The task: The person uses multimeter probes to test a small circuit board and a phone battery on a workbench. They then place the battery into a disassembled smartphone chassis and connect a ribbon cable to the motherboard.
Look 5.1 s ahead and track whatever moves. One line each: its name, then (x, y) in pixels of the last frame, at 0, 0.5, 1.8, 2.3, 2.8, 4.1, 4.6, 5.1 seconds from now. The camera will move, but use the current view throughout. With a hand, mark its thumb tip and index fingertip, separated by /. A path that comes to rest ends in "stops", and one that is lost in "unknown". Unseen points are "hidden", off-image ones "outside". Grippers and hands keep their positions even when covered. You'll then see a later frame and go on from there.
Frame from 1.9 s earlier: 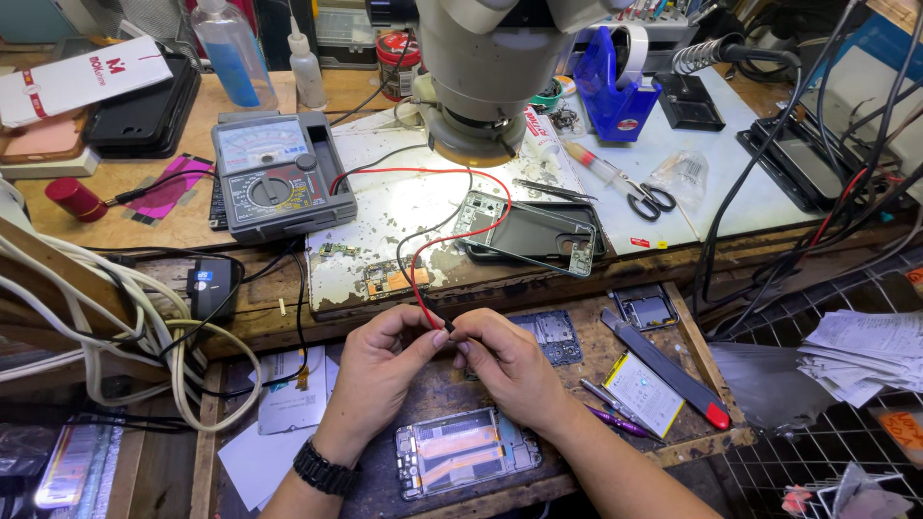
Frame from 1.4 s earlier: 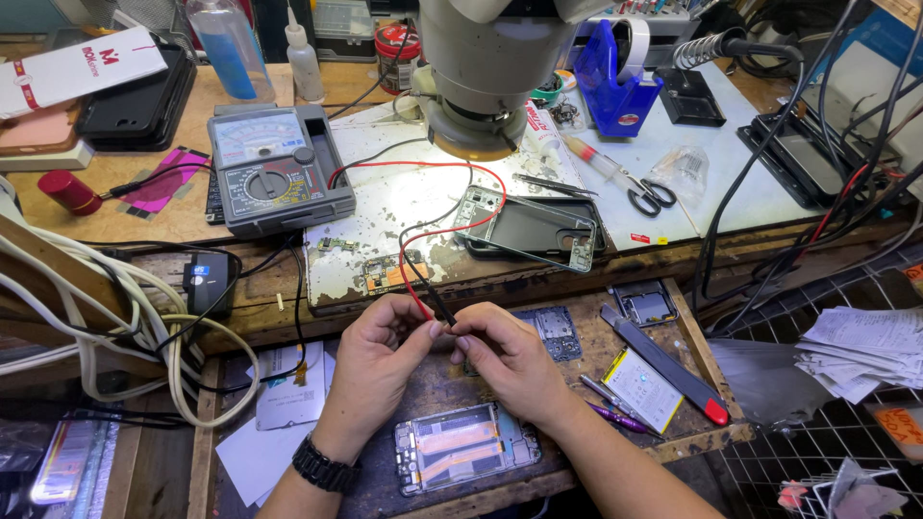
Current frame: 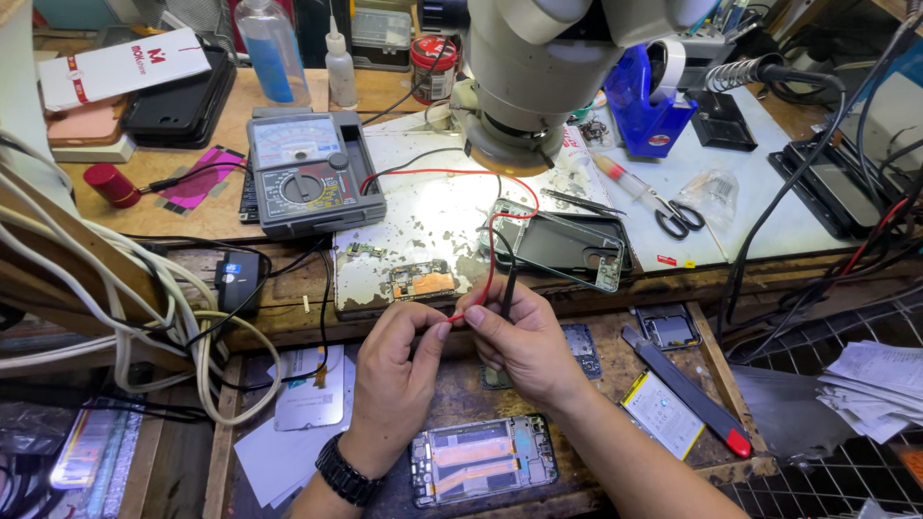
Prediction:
red multimeter probe: (464, 313) (469, 312) (478, 317) (445, 325) (450, 340) (469, 339) (449, 330) (448, 330)
black multimeter probe: (508, 296) (514, 294) (512, 321) (477, 319) (482, 346) (473, 360) (462, 350) (462, 354)
white phone battery with yellow edges: (665, 414) (665, 414) (665, 414) (665, 414) (665, 414) (665, 414) (657, 403) (674, 382)
left hand: (445, 325)/(442, 325) (434, 320)/(432, 333) (468, 336)/(458, 316) (453, 350)/(451, 313) (461, 356)/(468, 345) (476, 348)/(483, 343) (454, 335)/(464, 326) (457, 338)/(465, 333)
right hand: (476, 310)/(474, 306) (478, 307)/(474, 305) (476, 325)/(474, 318) (460, 331)/(450, 324) (475, 366)/(466, 330) (638, 394)/(646, 384) (670, 443)/(681, 404) (708, 392)/(709, 374)

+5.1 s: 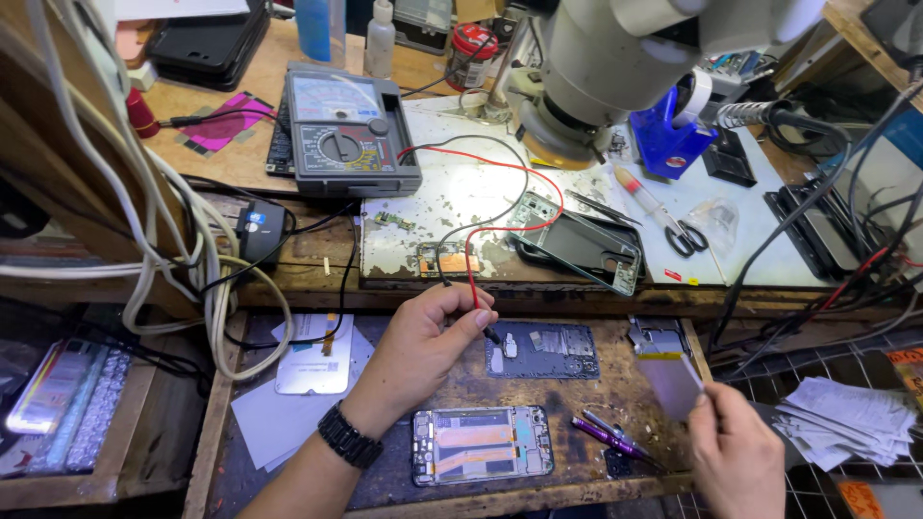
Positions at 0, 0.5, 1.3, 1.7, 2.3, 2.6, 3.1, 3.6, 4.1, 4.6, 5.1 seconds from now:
red multimeter probe: (477, 308) (424, 279) (438, 300) (417, 296) (394, 296) (418, 321) (412, 318) (421, 323) (534, 425) (482, 413) (469, 384)
black multimeter probe: (489, 333) (440, 304) (442, 323) (432, 305) (412, 325) (436, 338) (436, 331) (474, 306) (480, 327) (469, 319) (460, 318)
white phone battery with yellow edges: (672, 383) (481, 355) (463, 385) stops
left hand: (487, 316)/(492, 314) (429, 283)/(443, 279) (443, 308)/(444, 311) (423, 312)/(427, 313) (397, 311)/(404, 309) (421, 339)/(423, 336) (414, 336)/(416, 331) (424, 340)/(423, 334) (423, 343)/(424, 337) (490, 399)/(440, 401) (494, 395)/(457, 418)
right hand: (696, 397)/(697, 382) (512, 366)/(506, 352) (444, 327)/(438, 318) (429, 327)/(425, 307) (409, 341)/(420, 334) (426, 348)/(432, 344) (429, 345)/(433, 337) (462, 315)/(459, 333) (447, 343)/(455, 350) (454, 334)/(463, 330) (455, 340)/(473, 333)

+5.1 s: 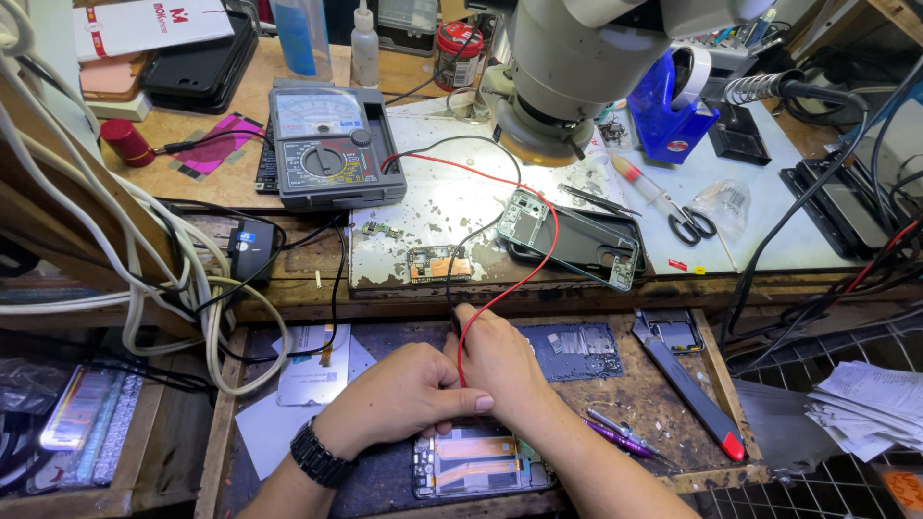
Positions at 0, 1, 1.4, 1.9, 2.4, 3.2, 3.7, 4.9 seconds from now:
red multimeter probe: (466, 389) (419, 339) (421, 335) (416, 329) (416, 323) (417, 324) (419, 328) (419, 334)
left hand: (488, 400)/(454, 424) (422, 326)/(413, 337) (422, 323)/(418, 331) (421, 322)/(411, 328) (421, 323)/(412, 327) (422, 323)/(412, 327) (423, 323)/(413, 328) (424, 328)/(413, 335)
right hand: (451, 346)/(469, 338) (452, 337)/(454, 333) (445, 339)/(445, 336) stops

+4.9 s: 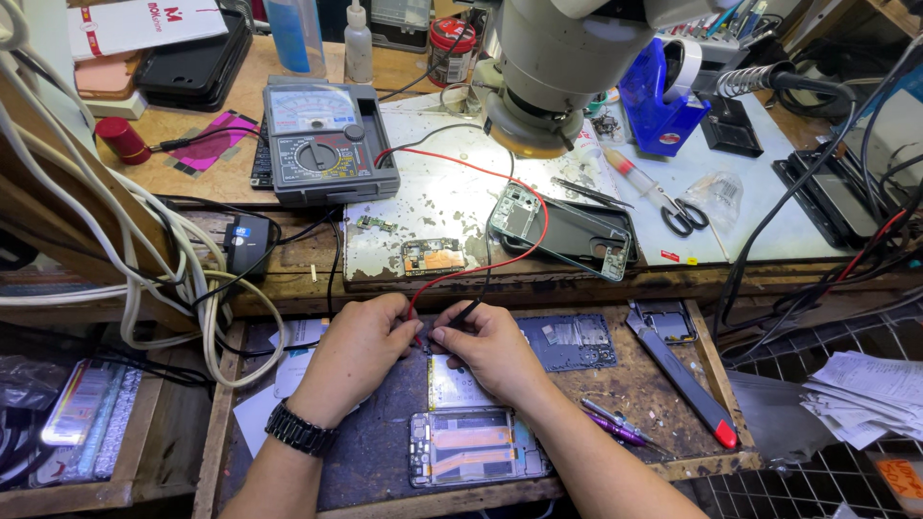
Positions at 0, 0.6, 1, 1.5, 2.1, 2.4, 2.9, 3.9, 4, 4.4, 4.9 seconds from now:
red multimeter probe: (414, 329) (413, 321) (418, 319) (418, 318) (418, 318) (414, 309) (414, 302) (420, 302) (421, 302) (407, 313) (410, 326)
black multimeter probe: (461, 317) (459, 314) (451, 317) (455, 316) (454, 317) (461, 308) (467, 311) (466, 306) (466, 307) (490, 295) (466, 316)
left hand: (419, 322)/(408, 329) (420, 316)/(410, 325) (424, 309)/(420, 321) (428, 326)/(428, 334) (425, 325)/(429, 333) (424, 312)/(426, 321) (422, 302)/(426, 312) (433, 308)/(436, 318) (432, 307)/(435, 317) (419, 322)/(412, 332) (417, 338)/(400, 341)
right hand: (436, 332)/(436, 332) (437, 330)/(431, 329) (431, 337)/(432, 343) (435, 334)/(436, 339) (434, 331)/(434, 346) (440, 322)/(435, 323) (444, 321)/(442, 312) (453, 315)/(450, 332) (456, 311)/(451, 332) (479, 297)/(456, 301) (444, 323)/(438, 322)

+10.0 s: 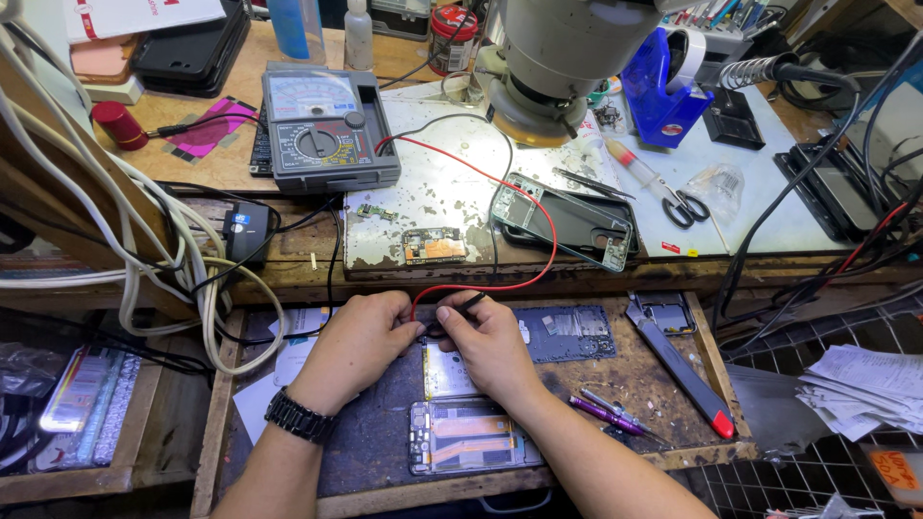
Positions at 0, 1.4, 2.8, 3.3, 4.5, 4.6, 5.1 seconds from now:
red multimeter probe: (412, 317) (413, 315) (412, 314) (412, 314) (419, 295) stops
left hand: (420, 328)/(399, 329) (420, 323)/(400, 325) (416, 323)/(400, 325) (417, 322)/(399, 325) (421, 291)/(423, 303) (422, 291)/(424, 303) (429, 298)/(429, 310)

